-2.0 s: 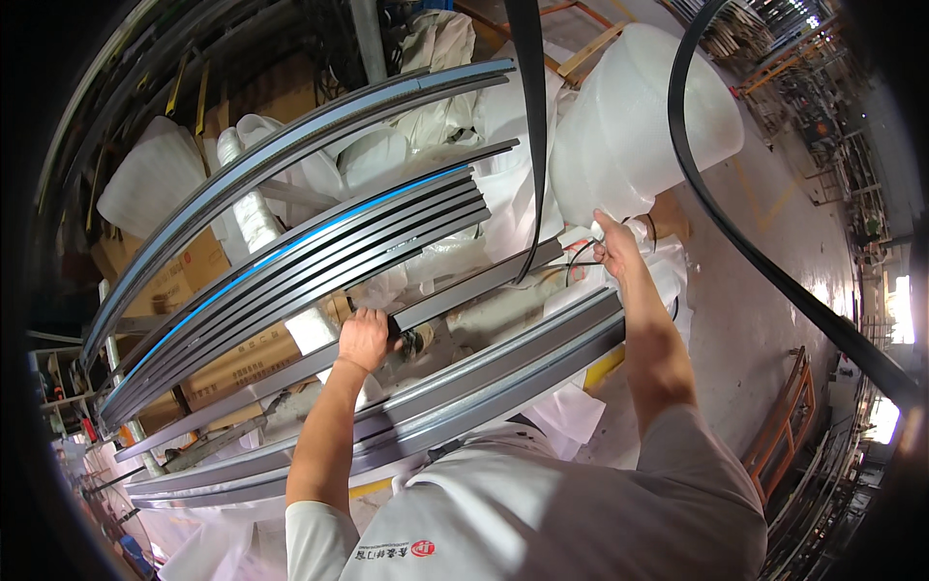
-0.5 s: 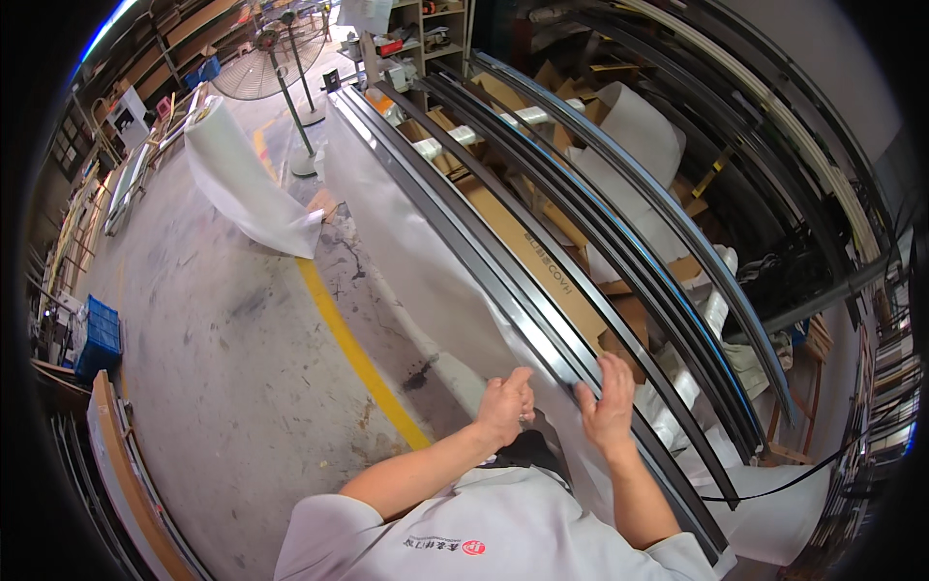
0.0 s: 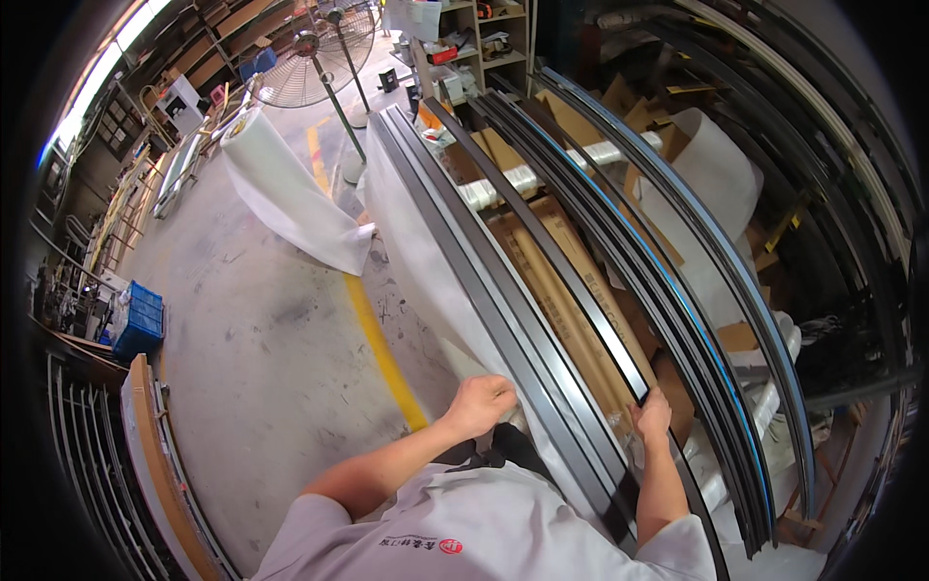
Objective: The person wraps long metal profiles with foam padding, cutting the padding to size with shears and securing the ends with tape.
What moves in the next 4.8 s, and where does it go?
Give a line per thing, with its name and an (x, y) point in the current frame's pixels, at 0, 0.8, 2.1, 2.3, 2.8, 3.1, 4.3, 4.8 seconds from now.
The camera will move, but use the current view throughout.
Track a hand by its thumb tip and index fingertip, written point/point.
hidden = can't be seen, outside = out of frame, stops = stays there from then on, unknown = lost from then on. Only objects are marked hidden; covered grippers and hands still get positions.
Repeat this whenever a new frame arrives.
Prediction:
wide grey metal profile: (588, 305) (530, 275) (563, 334) (603, 382) (575, 409) (568, 401) (583, 408) (587, 403)
small white wad of cloth: (538, 420) (528, 260) hidden hidden hidden hidden hidden hidden
left hand: (510, 394)/(507, 395) (500, 251)/(513, 237) (497, 247)/(508, 240) (452, 198)/(460, 191) (393, 180)/(401, 178) (353, 186)/(367, 177) (485, 238)/(490, 243) (490, 242)/(496, 240)
right hand: (630, 407)/(651, 393) (637, 478)/(658, 462) (606, 460)/(631, 449) (602, 417)/(632, 402) (539, 399)/(565, 382) (506, 371)/(525, 358) (599, 453)/(610, 449) (603, 448)/(607, 448)

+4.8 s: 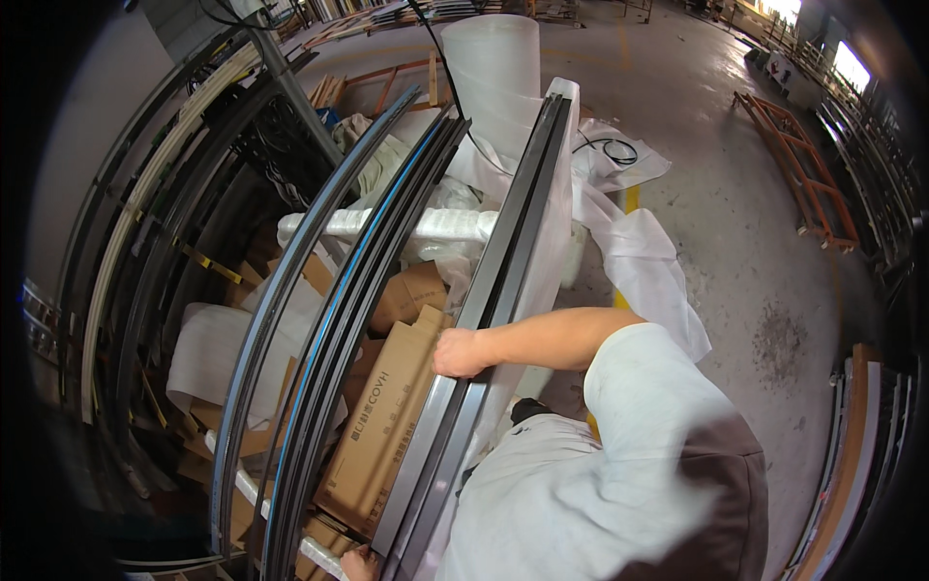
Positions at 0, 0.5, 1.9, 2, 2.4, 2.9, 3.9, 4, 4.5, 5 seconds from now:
wide grey metal profile: (434, 408) (434, 413) (393, 517) (395, 517) (390, 508) (436, 415) (414, 448) (413, 459) (413, 459) (389, 498)
left hand: (374, 554)/(370, 550) (380, 553)/(374, 551) (389, 538)/(389, 532) (391, 538)/(391, 533) (384, 531)/(381, 527) (383, 549)/(381, 550) (396, 552)/(379, 548) (398, 550)/(377, 545) (425, 557)/(409, 554) (431, 555)/(412, 552)
right hand: (457, 370)/(456, 366) (454, 375)/(453, 374) (471, 350)/(444, 343) (470, 353)/(444, 345) (474, 352)/(445, 349) (461, 389)/(444, 368) (468, 404)/(454, 380) (479, 423)/(462, 398) (485, 388)/(473, 385) (488, 385)/(478, 381)

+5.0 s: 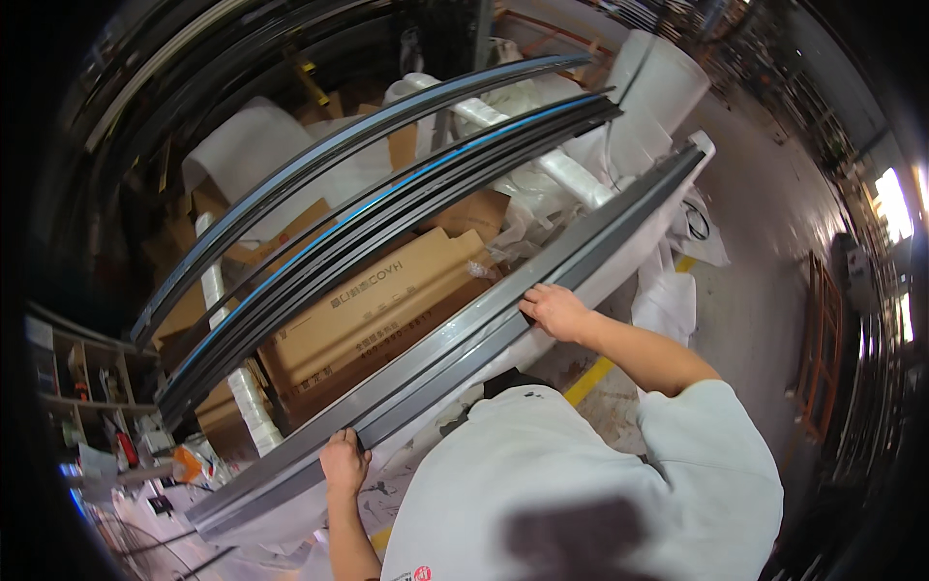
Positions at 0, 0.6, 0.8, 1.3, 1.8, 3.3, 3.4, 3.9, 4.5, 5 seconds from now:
thin dark metal profile: (331, 219) (315, 213) (302, 233) (289, 251) (372, 434) (488, 327) (471, 335) (506, 318) (483, 334) (463, 345)
small white wad of cloth: hidden hidden hidden (381, 385) (324, 442) hidden hidden hidden (327, 462) hidden
left hand: (369, 455)/(354, 441) (401, 464)/(377, 454) (451, 461)/(430, 456) (387, 379)/(367, 370) (288, 442)/(296, 433) (341, 473)/(323, 453) (343, 477)/(325, 457) (347, 485)/(325, 466) (303, 441)/(311, 447) (322, 441)/(322, 440)
right hand: (537, 321)/(531, 312) (408, 171)/(404, 161) (413, 180)/(412, 174) (421, 173)/(417, 164) (535, 257)/(524, 248) (483, 374)/(482, 358) (502, 356)/(503, 341) (536, 310)/(542, 299) (535, 300)/(537, 289) (544, 295)/(547, 291)

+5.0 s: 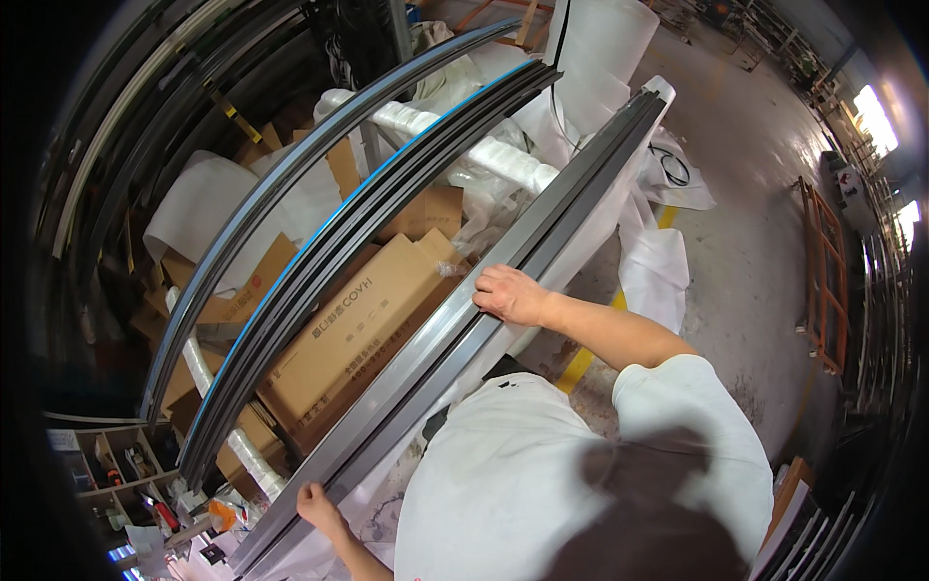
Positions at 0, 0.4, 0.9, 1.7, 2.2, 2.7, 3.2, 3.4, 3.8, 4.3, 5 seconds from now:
thin dark metal profile: (421, 372) (426, 368) (428, 364) (411, 390) (400, 393) (388, 407) stops
white foam padding sheet: (454, 395) (454, 395) (454, 395) (454, 395) (454, 395) (454, 395) (454, 395) (454, 395) (454, 395) (482, 392) (499, 425)
small white wad of cloth: hidden hidden hidden hidden hidden (417, 491) hidden hidden hidden (426, 508) hidden
left hand: (316, 480)/(316, 479) (358, 416)/(347, 409) (374, 421)/(352, 412) (387, 416)/(370, 410) (380, 405)/(360, 396) (392, 486)/(399, 483) (383, 468)/(388, 457) (376, 463)/(385, 454) (382, 457)/(391, 448) (400, 512)/(413, 500) (415, 437)/(418, 425)
right hand: (490, 309)/(493, 304) (497, 320)/(494, 290) (501, 311)/(504, 281) (469, 320)/(452, 290) (456, 325)/(432, 288) (432, 353)/(405, 315) (515, 387)/(511, 365) (566, 345)/(566, 365) (572, 288)/(553, 307) (565, 277)/(543, 272) (567, 269)/(544, 274)

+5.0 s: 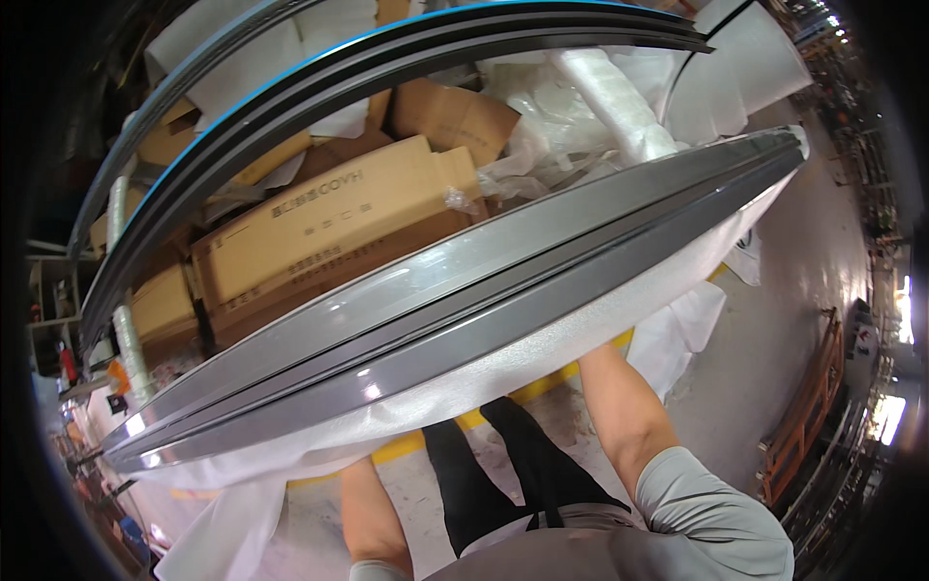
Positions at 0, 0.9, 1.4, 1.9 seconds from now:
white foam padding sheet: (436, 402) (553, 345) (592, 169) (601, 160)
right hand: (606, 273)/(573, 265) (804, 269)/(799, 264) (747, 113)/(761, 94) (758, 133)/(759, 126)

